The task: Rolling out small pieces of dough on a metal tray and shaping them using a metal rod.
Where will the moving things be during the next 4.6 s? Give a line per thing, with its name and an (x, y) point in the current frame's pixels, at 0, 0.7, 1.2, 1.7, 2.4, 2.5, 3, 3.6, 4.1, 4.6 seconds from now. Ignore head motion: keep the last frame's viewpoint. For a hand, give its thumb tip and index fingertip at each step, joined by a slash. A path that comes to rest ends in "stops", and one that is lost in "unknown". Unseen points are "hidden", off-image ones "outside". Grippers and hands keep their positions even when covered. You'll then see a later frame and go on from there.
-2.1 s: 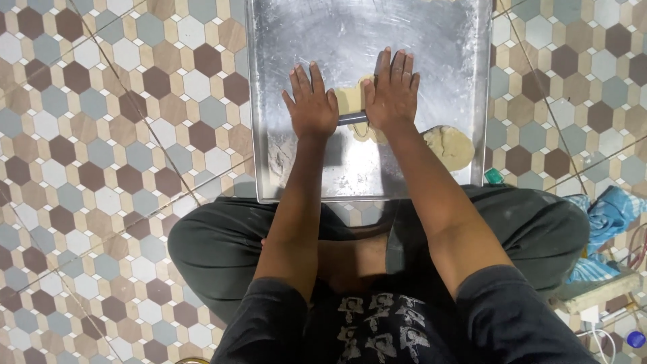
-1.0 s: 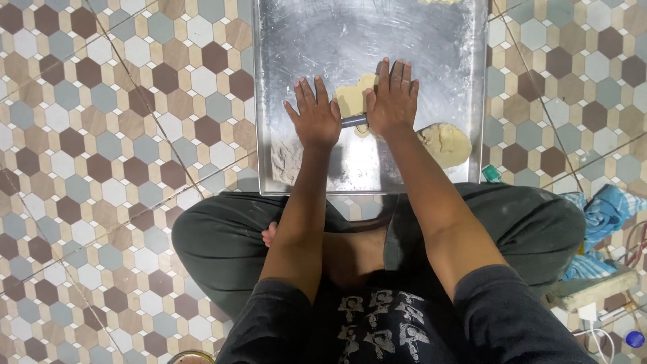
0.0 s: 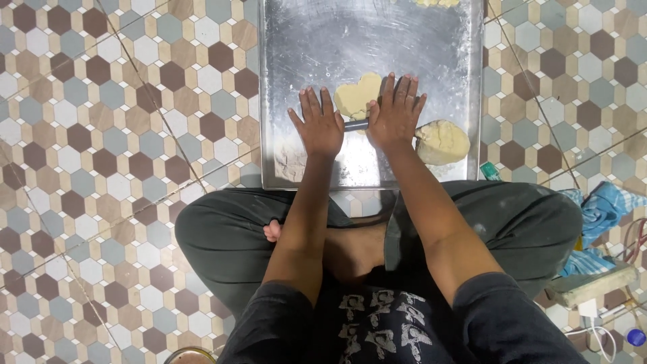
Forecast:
left hand: (337, 112)/(323, 91) (333, 96)/(317, 65) (336, 112)/(321, 91) (333, 104)/(318, 84) (332, 102)/(314, 80) (334, 108)/(316, 85) (334, 103)/(316, 82) (332, 97)/(314, 74) (338, 107)/(322, 88) (336, 90)/(318, 67)
right hand: (372, 100)/(392, 75) (372, 79)/(391, 51) (375, 99)/(390, 79) (374, 93)/(388, 69) (371, 90)/(388, 62) (373, 97)/(391, 71) (373, 95)/(392, 69) (371, 85)/(391, 58) (375, 99)/(392, 75) (370, 80)/(395, 54)

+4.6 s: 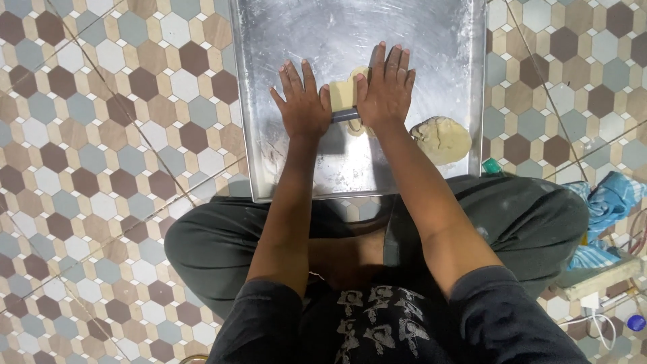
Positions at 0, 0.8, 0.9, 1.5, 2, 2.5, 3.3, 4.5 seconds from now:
gray metal rod: (345, 115) (354, 142) (360, 145) (370, 140) (362, 155) stops
small metal cookie cutter: (355, 120) (355, 120) (355, 120) (355, 120) (355, 120) (354, 111) (353, 111) (333, 97)
left hand: (325, 88)/(303, 63) (336, 130)/(316, 108) (332, 132)/(313, 109) (341, 159)/(345, 146) (349, 122)/(348, 108) (356, 124)/(347, 103) (360, 121)/(343, 110) (343, 107)/(326, 93)
right hand: (360, 75)/(386, 45) (376, 124)/(402, 93) (396, 125)/(428, 95) (415, 138)/(447, 111) (391, 152)/(382, 128) (372, 156)/(362, 143) (361, 166)/(357, 146) (360, 171)/(355, 146)

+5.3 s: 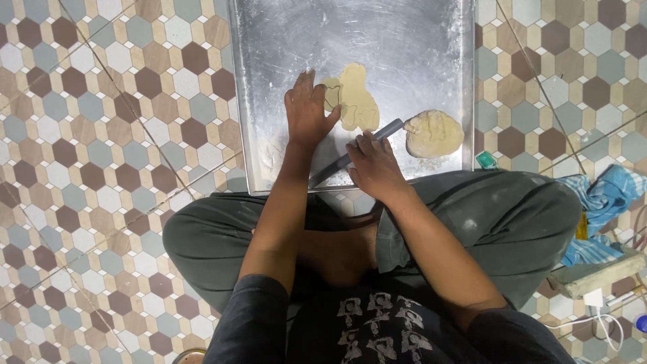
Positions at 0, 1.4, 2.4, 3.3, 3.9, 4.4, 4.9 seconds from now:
left hand: (337, 106)/(324, 89) (332, 114)/(324, 91) (332, 114)/(319, 92) (334, 116)/(321, 87) (334, 114)/(319, 89) (316, 96)/(298, 68) (313, 157)/(315, 156)
right hand: (352, 170)/(348, 146) (351, 172)/(347, 149) (352, 171)/(348, 148) (351, 172)/(348, 148) (354, 171)/(349, 147) (359, 167)/(350, 149) (369, 171)/(356, 157)

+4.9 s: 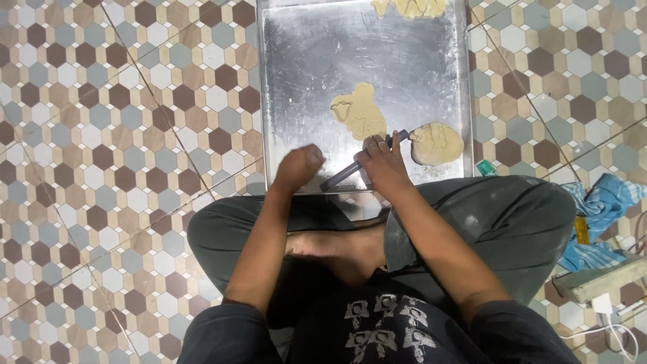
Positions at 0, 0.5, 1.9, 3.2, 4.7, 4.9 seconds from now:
gray metal rod: (364, 160) (369, 163) (327, 124) (335, 119) (337, 109) (337, 109)
left hand: (321, 159)/(322, 160) (349, 185)/(342, 168) (302, 108)/(294, 123) (322, 106)/(309, 94) (318, 89)/(307, 66) (319, 91)/(307, 68)
right hand: (372, 171)/(360, 158) (372, 168)/(361, 160) (351, 129)/(348, 115) (353, 108)/(367, 92) (350, 76)/(362, 51) (350, 77)/(363, 52)

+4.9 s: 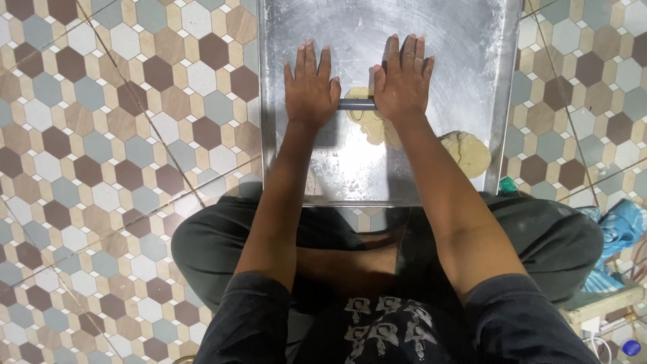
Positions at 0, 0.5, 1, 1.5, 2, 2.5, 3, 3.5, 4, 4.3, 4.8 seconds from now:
gray metal rod: (357, 104) (358, 128) (359, 112) (358, 113) (358, 122) (358, 103) (359, 117) (360, 116) (358, 102) (357, 111) (359, 119)
left hand: (335, 79)/(324, 48) (343, 111)/(328, 85) (341, 87)/(324, 60) (338, 90)/(325, 61) (340, 103)/(327, 79) (339, 72)/(322, 44) (340, 100)/(327, 74) (338, 99)/(325, 73) (331, 76)/(317, 42) (330, 94)/(319, 64) (337, 102)/(320, 76)
right hand: (378, 68)/(397, 37) (381, 104)/(403, 74) (383, 76)/(410, 46) (381, 80)/(407, 49) (383, 94)/(406, 67) (381, 63)/(414, 31) (383, 86)/(413, 55) (384, 88)/(414, 58) (378, 57)/(414, 29) (377, 76)/(409, 44) (385, 95)/(416, 64)

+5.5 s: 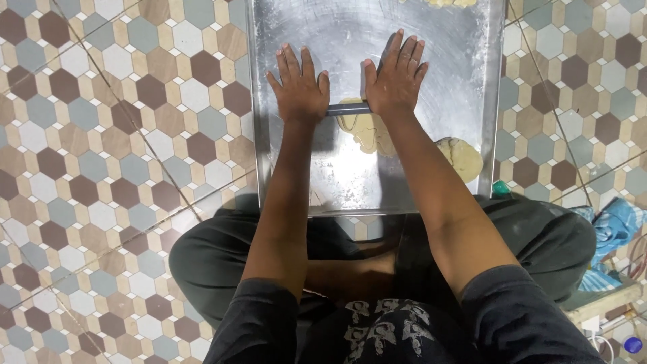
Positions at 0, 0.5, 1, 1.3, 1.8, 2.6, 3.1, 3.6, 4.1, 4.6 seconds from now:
gray metal rod: (349, 109) (348, 122) (347, 112) (346, 101) (347, 118) (346, 103) (346, 116) (346, 113) (344, 101) (347, 125)
left hand: (324, 73)/(302, 49) (327, 103)/(308, 78) (322, 85)/(305, 62) (319, 65)/(301, 43) (325, 99)/(308, 74) (321, 72)/(303, 47) (323, 93)/(307, 71) (324, 94)/(307, 70) (322, 68)/(300, 44) (325, 107)/(308, 84)
right hand: (369, 61)/(404, 34) (370, 93)/(406, 64) (369, 75)/(403, 48) (367, 53)/(399, 28) (368, 85)/(401, 57) (366, 57)/(400, 32) (365, 79)/(401, 50) (369, 79)/(404, 52) (365, 53)/(401, 30) (370, 94)/(407, 67)

